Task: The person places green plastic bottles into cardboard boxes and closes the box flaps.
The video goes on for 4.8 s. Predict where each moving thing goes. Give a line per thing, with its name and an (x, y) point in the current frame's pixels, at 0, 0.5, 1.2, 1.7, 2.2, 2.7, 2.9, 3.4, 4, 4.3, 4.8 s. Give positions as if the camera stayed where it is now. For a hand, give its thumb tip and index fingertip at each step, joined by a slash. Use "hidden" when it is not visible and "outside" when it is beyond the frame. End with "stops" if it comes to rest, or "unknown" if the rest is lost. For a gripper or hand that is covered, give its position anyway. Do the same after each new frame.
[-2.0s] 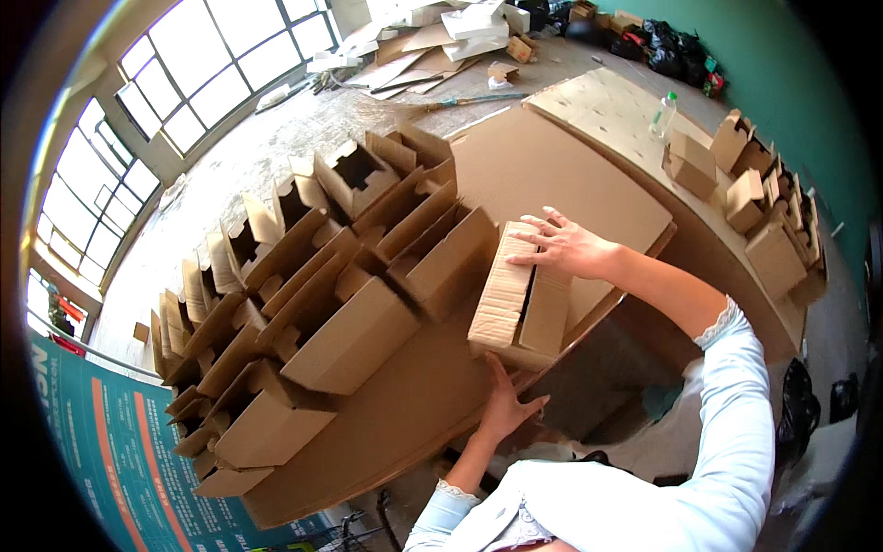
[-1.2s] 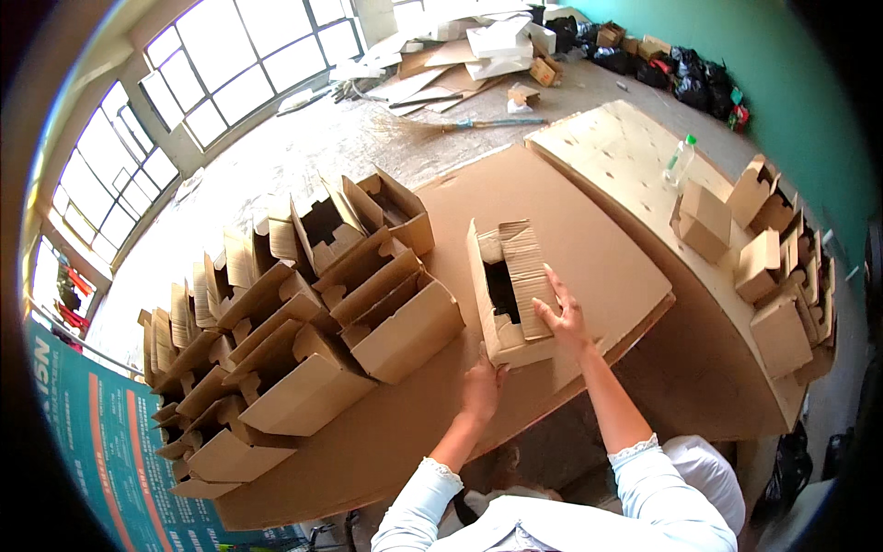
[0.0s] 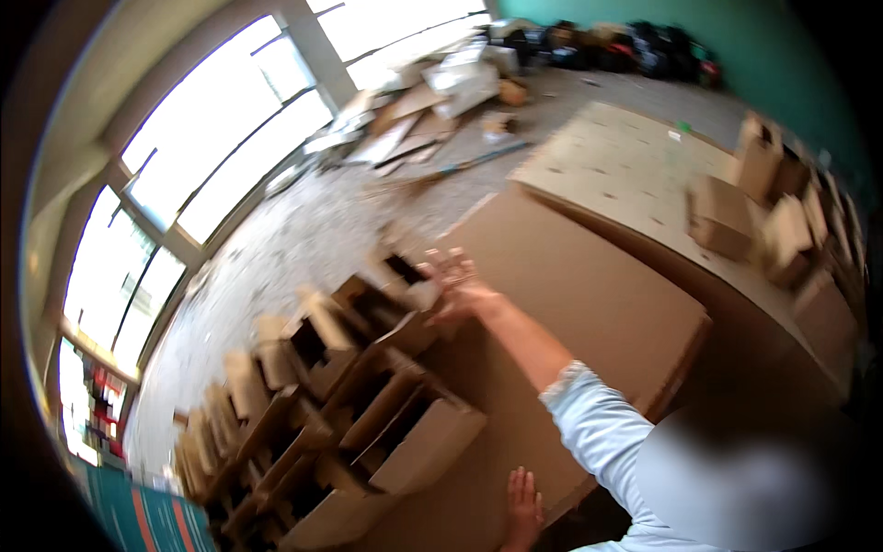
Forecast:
brown cardboard box: (720, 217) (720, 217) (714, 213) (619, 460) outside outside outside outside (393, 478) (373, 511) outside
left hand: (539, 496)/(531, 475) (535, 493)/(528, 472) (534, 498)/(528, 475) (500, 521)/(469, 502) outside outside outside outside outside outside outside
right hand: (431, 326)/(423, 263) (693, 225)/(691, 207) (713, 212)/(717, 199) (705, 425)/(692, 414) outside outside outside outside (412, 471)/(398, 462) (403, 520)/(388, 515) outside

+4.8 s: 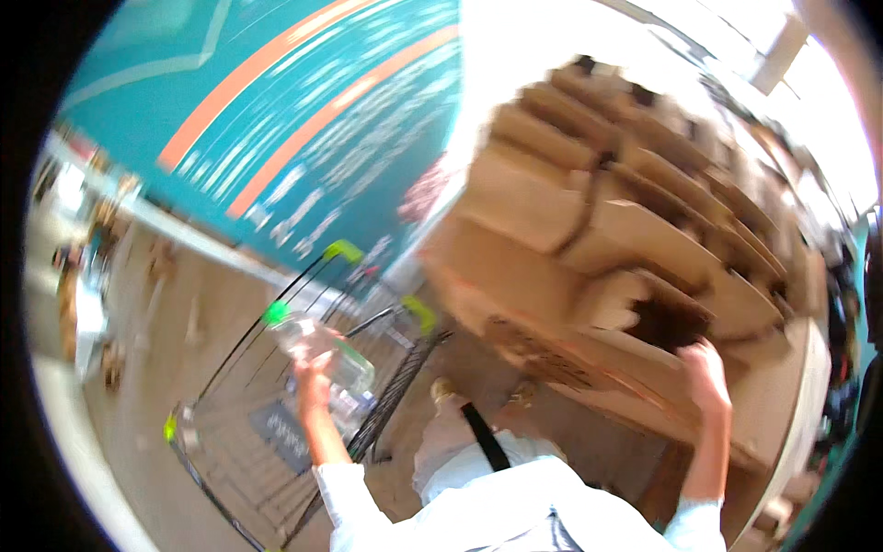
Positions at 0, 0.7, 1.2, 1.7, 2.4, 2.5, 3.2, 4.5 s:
brown cardboard box: (642, 320) (655, 306) (646, 307) (641, 303) (629, 310) (627, 313) (754, 405) (793, 332)
clear plastic bottle with green cap: (322, 349) (617, 313) (640, 311) hidden hidden hidden hidden hidden
left hand: (328, 354)/(317, 328) (608, 330)/(606, 307) (604, 308)/(593, 279) (597, 296)/(610, 252) (568, 339)/(596, 261) (569, 342)/(598, 265) (718, 419)/(753, 387) (723, 418)/(737, 403)
right hand: (684, 364)/(680, 360) (644, 349)/(654, 347) (659, 343)/(676, 323) (655, 320)/(684, 278) (626, 346)/(632, 290) (631, 350)/(637, 294) (759, 402)/(767, 378) (790, 494)/(797, 499)

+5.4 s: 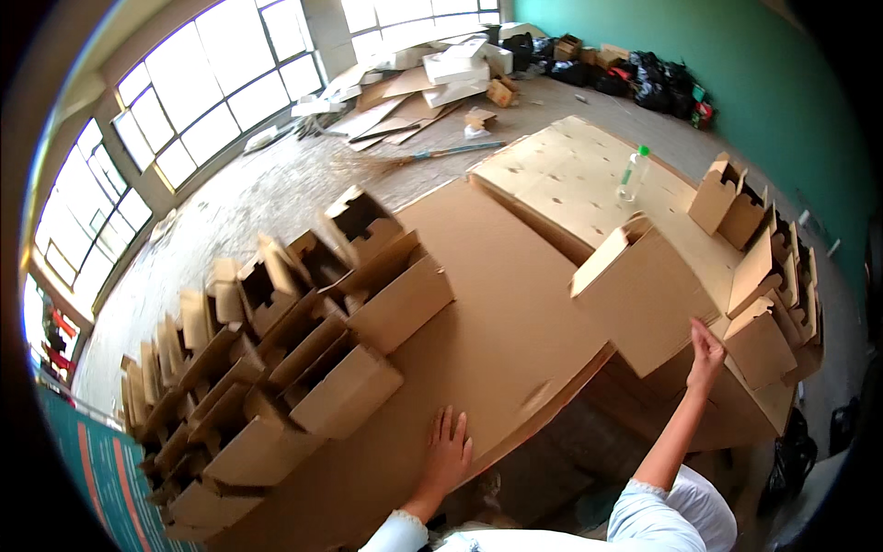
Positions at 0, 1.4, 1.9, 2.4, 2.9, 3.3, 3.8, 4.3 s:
brown cardboard box: (642, 293) (240, 550) (260, 539) (289, 495) (303, 495) (314, 495) (254, 536) (240, 535)
plastic bottle with green label and cap: hidden hidden outside outside outside outside hidden (233, 535)
left hand: (469, 440)/(461, 414) outside outside outside outside outside outside (262, 542)/(251, 513)
right hand: (694, 328)/(691, 320) (290, 548)/(272, 542) (305, 503)/(299, 500) (336, 489)/(331, 462) unknown

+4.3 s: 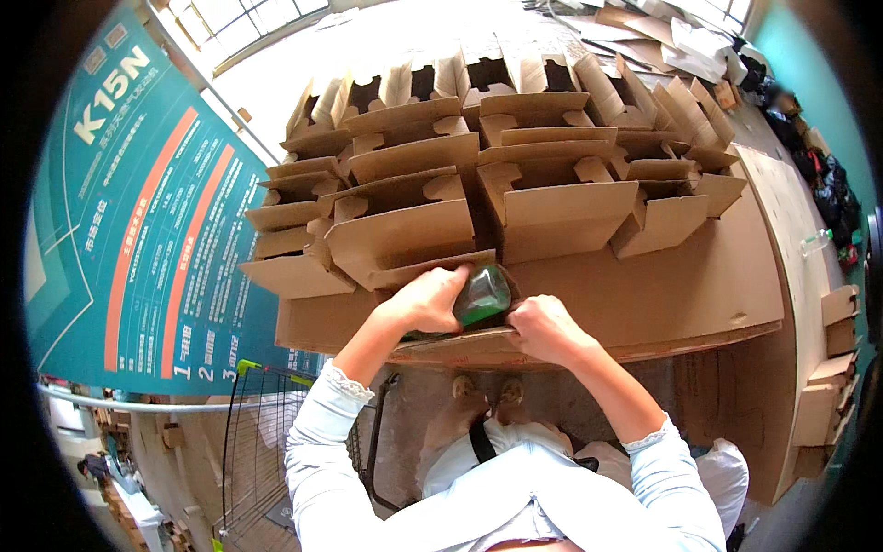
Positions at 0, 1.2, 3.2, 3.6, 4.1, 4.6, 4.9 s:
brown cardboard box: (448, 304) (434, 298) (720, 236) stops
brown cardboard box: (818, 411) (818, 411) (804, 425) (791, 344) (592, 346) (432, 383) (474, 321)
left hand: (461, 325)/(466, 282) (413, 324)/(394, 284) (685, 241)/(679, 229) (672, 275)/(675, 245) (420, 418)/(410, 405) (367, 489)/(361, 486) (294, 488)/(294, 485)
right hand: (514, 338)/(522, 332) (483, 333)/(454, 285) (810, 427)/(810, 426) (799, 373)/(799, 365) (608, 341)/(586, 329) (524, 299)/(504, 290) (555, 290)/(549, 273)

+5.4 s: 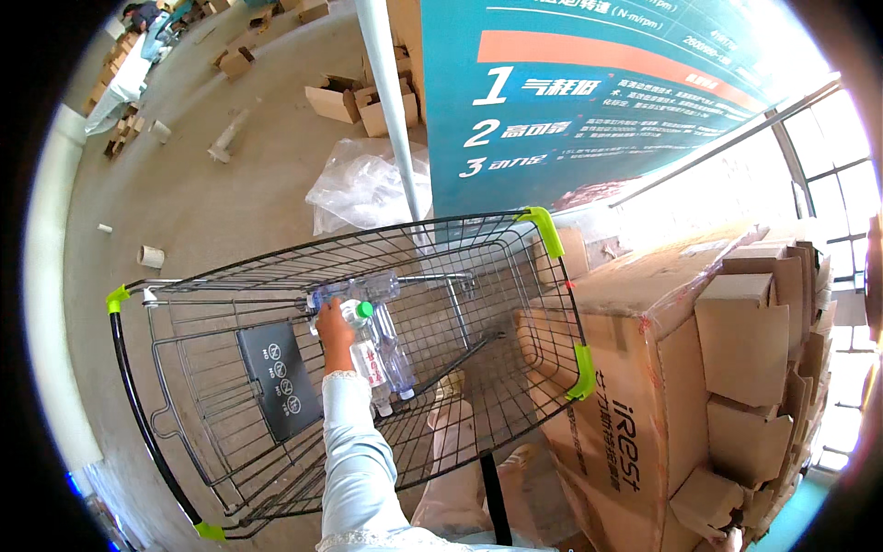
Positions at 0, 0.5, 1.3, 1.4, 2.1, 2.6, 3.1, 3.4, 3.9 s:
brown cardboard box: (709, 504) (698, 499) (710, 508) (715, 500) (717, 497) (722, 502) (716, 491) (709, 492) (691, 549)
clear plastic bottle with green cap: (345, 315) (339, 293) (731, 510) (719, 503) (695, 486) (724, 504) hidden hidden hidden
left hand: (343, 320)/(337, 299) (356, 305)/(335, 283) (715, 522)/(738, 498) (706, 514)/(726, 488) (685, 487)/(694, 471) (725, 507)/(719, 490) (697, 492)/(725, 481) (685, 493)/(719, 482) (672, 546)/(694, 543)
right hand: (710, 533)/(725, 528) (704, 534)/(714, 528) (696, 534)/(696, 529) (695, 529)/(695, 525) (692, 533)/(696, 534) (696, 524)/(720, 515) (692, 518)/(724, 493) (684, 518)/(721, 487) outside/(709, 546)

